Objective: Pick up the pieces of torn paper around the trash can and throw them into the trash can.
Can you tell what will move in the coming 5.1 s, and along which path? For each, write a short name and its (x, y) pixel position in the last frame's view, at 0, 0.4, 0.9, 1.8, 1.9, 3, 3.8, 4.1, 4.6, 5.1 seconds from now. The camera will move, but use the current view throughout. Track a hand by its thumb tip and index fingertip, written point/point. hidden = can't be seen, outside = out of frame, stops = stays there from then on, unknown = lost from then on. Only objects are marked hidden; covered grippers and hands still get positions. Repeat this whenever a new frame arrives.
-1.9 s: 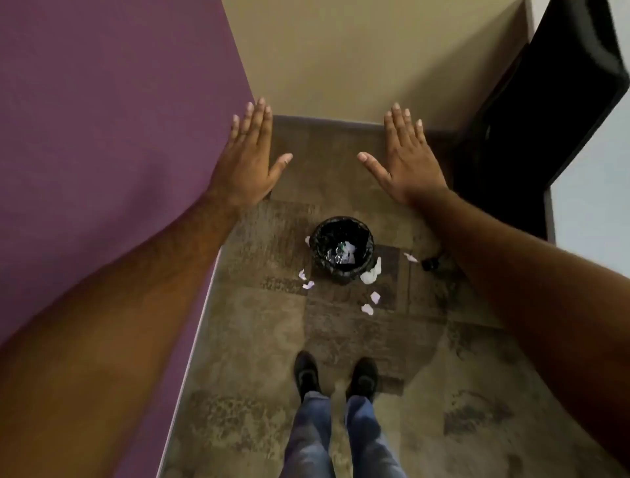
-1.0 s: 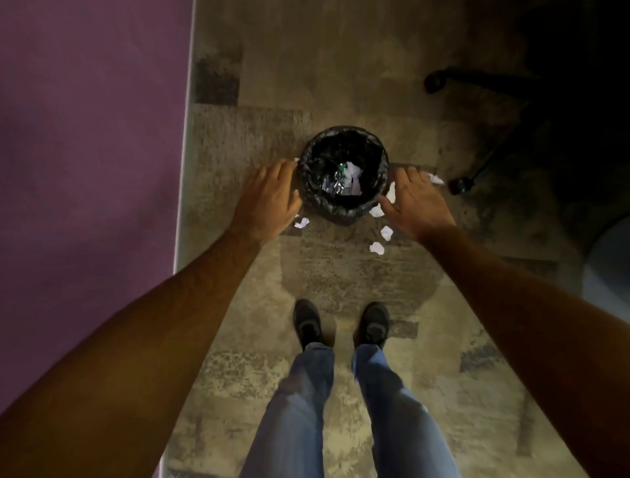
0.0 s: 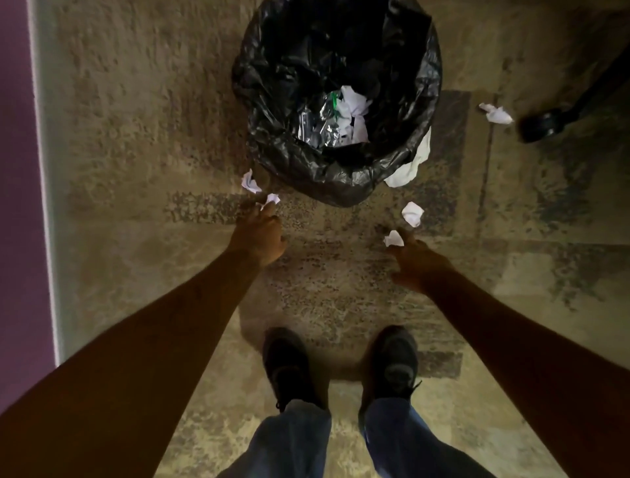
small crumpled paper scrap: (271, 200) (271, 203) (276, 241) hidden hidden hidden hidden hidden hidden hidden
small crumpled paper scrap: (394, 239) (390, 242) (454, 148) hidden hidden hidden hidden hidden hidden hidden
small crumpled paper scrap: (250, 182) (250, 182) (250, 182) (250, 182) (250, 182) (252, 177) (212, 236) (241, 126) hidden hidden
small crumpled paper scrap: (412, 214) (412, 214) (412, 214) (412, 214) (412, 214) (415, 205) (377, 76) hidden hidden hidden
left hand: (282, 238)/(272, 224) (274, 236)/(267, 207) (276, 273)/(276, 245) (333, 122)/(329, 109) (283, 114)/(282, 108) (261, 199)/(267, 184) (232, 233)/(214, 246) (263, 157)/(247, 144) (275, 207)/(280, 197) (283, 239)/(284, 228)
right hand: (393, 276)/(385, 240) (388, 274)/(383, 241) (428, 178)/(439, 146) (431, 247)/(431, 245) (430, 247)/(426, 247) (405, 231)/(406, 219) (383, 96)/(387, 93) (390, 123)/(397, 95) (424, 259)/(429, 243) (462, 223)/(465, 215)

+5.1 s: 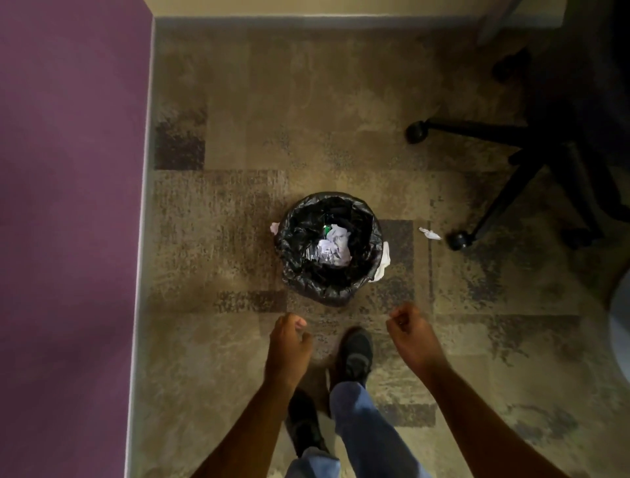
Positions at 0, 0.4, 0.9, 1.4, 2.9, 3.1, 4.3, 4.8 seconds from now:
trash can with black liner: (329, 247) (329, 247) (329, 247) (329, 247) (329, 247) (329, 247) (318, 247) (305, 245)
large white paper piece: (382, 263) (382, 263) (382, 263) (382, 263) (382, 263) (371, 262) (329, 241) (329, 241)
small white paper scrap: hidden hidden hidden hidden hidden hidden (372, 215) (353, 223)
left hand: (306, 334)/(306, 328) (268, 276)/(271, 276) (271, 224)/(266, 222) (277, 226)/(277, 230) (318, 222)/(327, 216) (323, 210)/(329, 208) (307, 198)/(309, 193) (280, 198)/(278, 192)
right hand: (392, 323)/(393, 320) (377, 296)/(380, 293) (388, 267)/(389, 273) (378, 274)/(383, 271) (384, 264)/(384, 265) (372, 259)/(373, 258) (401, 234)/(401, 232) (349, 226)/(349, 222)

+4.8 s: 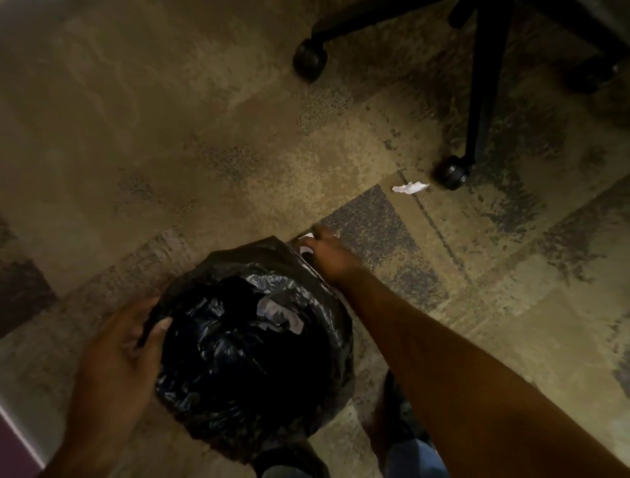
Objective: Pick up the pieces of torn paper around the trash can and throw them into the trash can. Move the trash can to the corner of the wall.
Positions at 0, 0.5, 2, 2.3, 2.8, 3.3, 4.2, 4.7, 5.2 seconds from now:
trash can with black liner: (254, 347) (265, 327) (260, 316) (267, 317) (267, 317) (274, 316) outside hidden outside
elongated crumpled paper scrap: (411, 187) (411, 187) (409, 193) (387, 196) hidden hidden hidden hidden hidden
left hand: (157, 317)/(155, 300) (184, 300)/(183, 279) (183, 288)/(163, 267) (203, 287)/(194, 267) (186, 318)/(171, 295) (184, 337)/(183, 326) outside unknown
right hand: (303, 253)/(300, 244) (336, 236)/(332, 230) (401, 216)/(399, 191) (392, 229)/(379, 201) (296, 318)/(284, 314) (354, 301)/(359, 296) outside/(14, 310) unknown

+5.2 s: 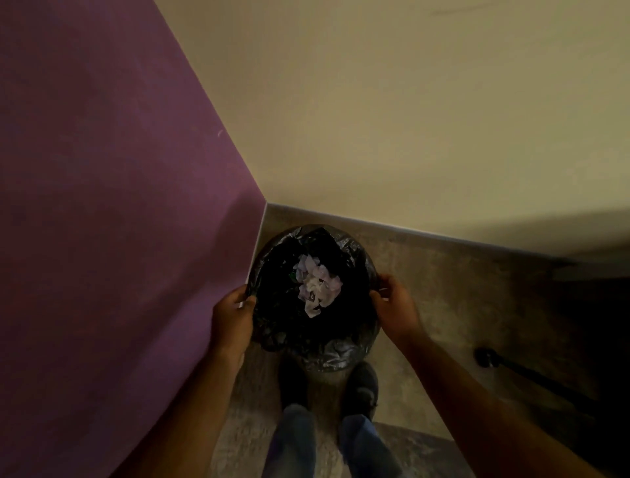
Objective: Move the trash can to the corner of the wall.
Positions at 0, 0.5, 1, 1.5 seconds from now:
trash can with black liner: (314, 296) (299, 246) (290, 231) (286, 231)
left hand: (254, 299)/(262, 286) (254, 249)/(259, 251) (251, 239)/(256, 228) (255, 245)/(251, 228)
right hand: (371, 291)/(369, 281) (345, 250)/(343, 246) (323, 245)/(331, 231) (317, 242)/(326, 229)

